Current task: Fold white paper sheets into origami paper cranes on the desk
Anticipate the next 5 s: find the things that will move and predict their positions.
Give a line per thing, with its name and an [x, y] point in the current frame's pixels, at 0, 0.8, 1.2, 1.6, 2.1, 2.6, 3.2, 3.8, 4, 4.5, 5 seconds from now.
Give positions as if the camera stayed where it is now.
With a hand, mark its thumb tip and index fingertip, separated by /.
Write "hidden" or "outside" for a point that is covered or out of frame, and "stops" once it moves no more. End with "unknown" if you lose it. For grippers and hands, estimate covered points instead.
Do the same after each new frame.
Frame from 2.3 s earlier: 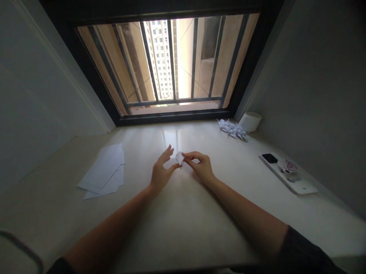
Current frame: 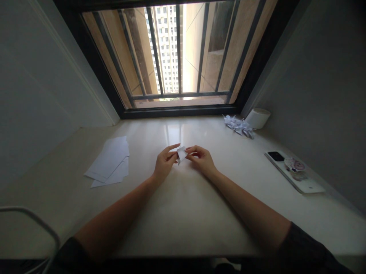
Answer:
left hand: [180, 154]/[180, 145] [181, 154]/[181, 148] [181, 154]/[181, 149] [181, 155]/[180, 150] [181, 154]/[179, 150] [183, 156]/[183, 150] [182, 154]/[183, 155] [182, 154]/[183, 154] [181, 153]/[182, 151] [178, 150]/[180, 151] [173, 147]/[178, 150]

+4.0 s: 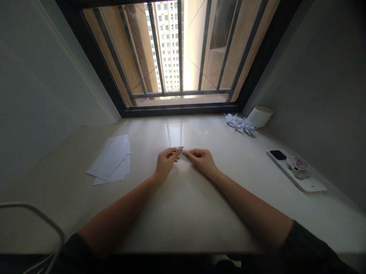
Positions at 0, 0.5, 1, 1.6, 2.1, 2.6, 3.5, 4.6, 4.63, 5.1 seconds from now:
left hand: [182, 151]/[183, 149] [179, 149]/[181, 149] [174, 146]/[179, 148] [179, 149]/[182, 151] [176, 146]/[179, 147] [184, 153]/[186, 153] [180, 151]/[182, 156] [180, 149]/[181, 156] [180, 149]/[181, 157] [177, 148]/[180, 154]
right hand: [185, 154]/[186, 158] [184, 156]/[184, 155] [183, 156]/[182, 155] [183, 157]/[183, 155] [183, 155]/[182, 155] [191, 151]/[189, 148] [186, 155]/[184, 145] [183, 158]/[185, 144] [183, 159]/[185, 144] [183, 160]/[182, 149]

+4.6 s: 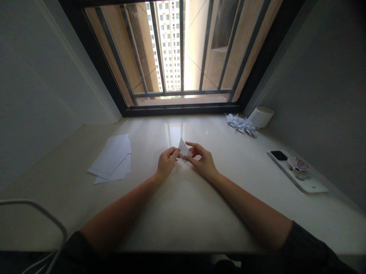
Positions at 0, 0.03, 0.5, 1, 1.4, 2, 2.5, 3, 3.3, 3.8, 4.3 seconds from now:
left hand: [180, 149]/[182, 156] [180, 149]/[182, 156] [178, 148]/[180, 153] [181, 149]/[180, 145] [181, 149]/[178, 139] [179, 148]/[181, 142] [178, 147]/[184, 144] stops
right hand: [184, 158]/[186, 144] [184, 158]/[186, 144] [184, 159]/[183, 148] [188, 152]/[188, 151] [185, 156]/[186, 156] [184, 157]/[185, 155] [184, 158]/[184, 156] [186, 156]/[184, 154] [186, 157]/[183, 156] [187, 158]/[185, 155] [189, 157]/[186, 155]

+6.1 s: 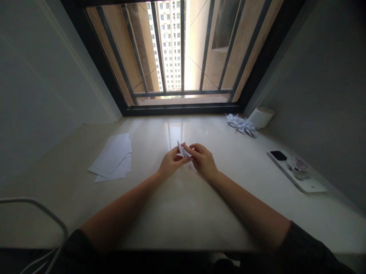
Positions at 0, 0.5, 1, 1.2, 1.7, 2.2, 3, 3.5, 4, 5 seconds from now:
left hand: [190, 159]/[187, 145] [187, 155]/[182, 141] [187, 155]/[182, 141] [186, 155]/[177, 138] [184, 152]/[176, 138] [184, 154]/[178, 140] [183, 151]/[185, 146] [184, 153]/[183, 143] [180, 149]/[180, 141] [182, 154]/[183, 147]

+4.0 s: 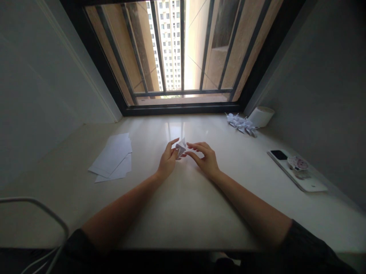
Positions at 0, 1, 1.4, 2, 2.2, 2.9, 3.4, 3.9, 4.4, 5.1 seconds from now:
left hand: [180, 149]/[180, 140] [182, 153]/[183, 146] [183, 154]/[185, 147] [184, 153]/[185, 147] [185, 154]/[185, 144] [185, 154]/[185, 151] [185, 152]/[185, 145] [184, 151]/[183, 144] stops

